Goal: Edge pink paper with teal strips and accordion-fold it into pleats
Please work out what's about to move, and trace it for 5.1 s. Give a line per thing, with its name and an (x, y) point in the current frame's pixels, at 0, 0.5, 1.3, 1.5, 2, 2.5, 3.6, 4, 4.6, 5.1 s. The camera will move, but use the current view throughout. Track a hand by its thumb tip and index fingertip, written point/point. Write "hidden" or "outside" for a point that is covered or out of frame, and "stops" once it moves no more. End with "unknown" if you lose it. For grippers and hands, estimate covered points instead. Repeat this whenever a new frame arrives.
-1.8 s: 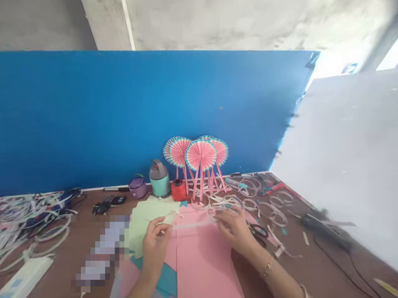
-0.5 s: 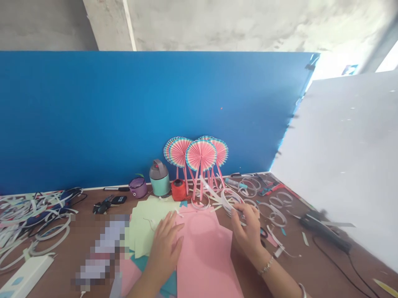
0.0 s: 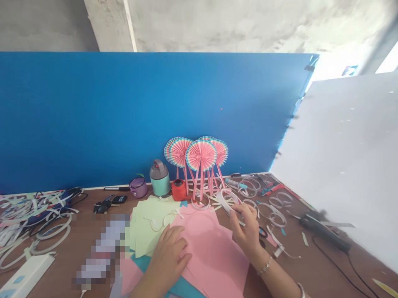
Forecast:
pink paper sheet: (211, 259) (205, 256) (203, 262) stops
thin roll of white double-sided tape: (228, 200) (224, 203) (219, 229) (219, 226) (219, 216) hidden (223, 216) (226, 214) stops
strip of white double-sided tape: (219, 197) (217, 203) (199, 230) (196, 229) (192, 227) (194, 228) (195, 231) (195, 229) (197, 231) (197, 228)
left hand: (188, 254)/(190, 249) (194, 271)/(200, 248) (176, 226)/(184, 225) (177, 229)/(177, 227) (168, 226)/(170, 228) (169, 229)/(171, 233) (168, 231)/(168, 220) (169, 231)/(170, 220) stops
right hand: (233, 212)/(230, 213) (229, 214)/(227, 216) (218, 230)/(215, 235) (218, 227)/(216, 233) (215, 224)/(224, 229) unknown

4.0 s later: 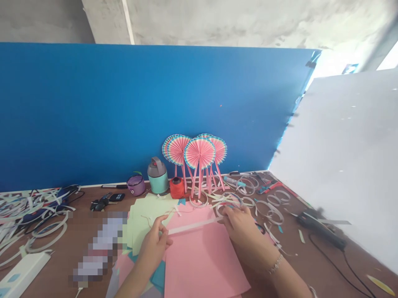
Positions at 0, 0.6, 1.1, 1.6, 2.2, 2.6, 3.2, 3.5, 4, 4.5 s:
thin roll of white double-sided tape: (225, 212) (225, 214) (225, 212) (229, 201) (261, 200) stops
strip of white double-sided tape: (193, 226) (195, 229) (195, 225) (194, 210) (197, 238) (194, 226) (196, 231) stops
left hand: (167, 229)/(168, 218) (169, 231)/(169, 221) (168, 230)/(169, 220) (164, 230)/(166, 224) (158, 232)/(160, 226) (166, 225)/(164, 217) (166, 234)/(168, 223) (164, 235)/(168, 224) (164, 235)/(169, 225) (164, 238)/(167, 223)
right hand: (229, 216)/(225, 220) (231, 221)/(226, 226) (230, 218)/(226, 223) (238, 201)/(234, 204) (227, 247)/(208, 236) (221, 221)/(222, 225) (229, 225)/(220, 213) (229, 226)/(221, 214) stops

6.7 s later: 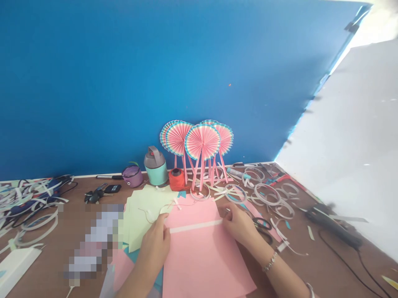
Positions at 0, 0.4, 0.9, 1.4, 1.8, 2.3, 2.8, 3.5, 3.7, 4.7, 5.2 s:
pink paper sheet: (203, 257) (203, 257) (203, 257) (203, 257) (203, 257) (203, 258) (207, 255) (207, 261) (203, 253) (203, 245) (207, 241)
strip of white double-sided tape: (196, 226) (196, 226) (196, 226) (197, 225) (194, 225) (194, 226) (194, 223) (195, 230) (195, 220) (195, 210) (200, 206)
left hand: (163, 230)/(167, 217) (163, 229)/(167, 216) (163, 230)/(169, 219) (162, 230)/(168, 223) (159, 226)/(165, 220) (172, 233)/(172, 231) (175, 228)/(176, 229) (182, 234)/(186, 239) (175, 226)/(176, 232) (167, 214)/(166, 225) (173, 219)/(171, 228)
right hand: (232, 223)/(224, 210) (231, 223)/(223, 210) (230, 222)/(223, 210) (232, 219)/(227, 208) (230, 216)/(224, 213) (219, 228)/(211, 226) (221, 220)/(216, 221) (207, 225)/(209, 230) (216, 216)/(218, 221) unknown

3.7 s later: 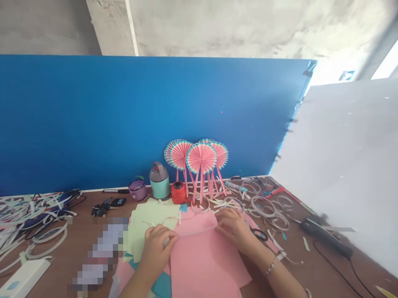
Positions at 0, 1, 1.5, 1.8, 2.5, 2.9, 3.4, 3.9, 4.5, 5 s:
pink paper sheet: (204, 264) (204, 255) (208, 250) (209, 257) (213, 257) (214, 258) (215, 259) (215, 259) (208, 248) (201, 259)
strip of white double-sided tape: (197, 232) (196, 221) (201, 218) (198, 225) (211, 220) (212, 220) (212, 222) (212, 222) (214, 202) (255, 188)
left hand: (178, 237)/(178, 244) (170, 224)/(169, 237) (176, 229)/(174, 239) (179, 231)/(177, 237) (183, 236)/(182, 242) (183, 238)/(183, 245) (183, 240)/(182, 246) (183, 239)/(182, 245) (172, 229)/(172, 235) (169, 233)/(171, 236)

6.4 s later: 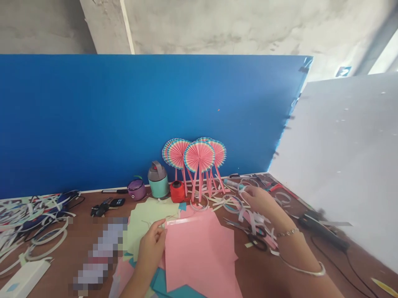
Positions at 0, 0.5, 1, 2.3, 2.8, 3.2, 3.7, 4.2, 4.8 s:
thin roll of white double-sided tape: (248, 197) (212, 202) (192, 218) hidden (224, 226) (224, 230) (225, 228) (225, 227) (227, 221)
strip of white double-sided tape: hidden hidden hidden (194, 226) (197, 229) (195, 244) (196, 247) (196, 245) (197, 241)
left hand: (167, 229)/(167, 221) (167, 229)/(167, 215) (181, 242)/(183, 221) (167, 226)/(164, 230) (166, 227)/(156, 217) (163, 244)/(153, 234) (163, 248)/(159, 241) (162, 248)/(160, 257) (164, 253)/(155, 247)
right hand: (244, 195)/(246, 200) (214, 208)/(217, 210) (193, 230)/(193, 234) unknown

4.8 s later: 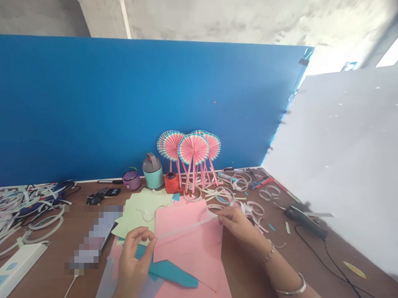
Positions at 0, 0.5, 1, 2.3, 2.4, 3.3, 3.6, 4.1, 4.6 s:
thin roll of white double-sided tape: (216, 211) (216, 209) (236, 188) (239, 202) stops
strip of white double-sided tape: (187, 228) (190, 232) (191, 239) (208, 208) (210, 209) (185, 232) (185, 243) (187, 249) (185, 248)
left hand: (154, 238)/(146, 233) (156, 252)/(161, 262) (160, 210)/(168, 208) (191, 200)/(196, 187) (193, 202)/(199, 188) (153, 233)/(153, 225) (154, 245)/(155, 238) (156, 251)/(159, 243) (153, 252)/(157, 242)
right hand: (220, 217)/(217, 225) (220, 211)/(220, 220) (238, 197)/(234, 192) (217, 213)/(206, 206) (217, 211)/(206, 207) (213, 228)/(214, 230) (217, 235)/(215, 238) (222, 240)/(210, 224) (221, 240)/(210, 230)

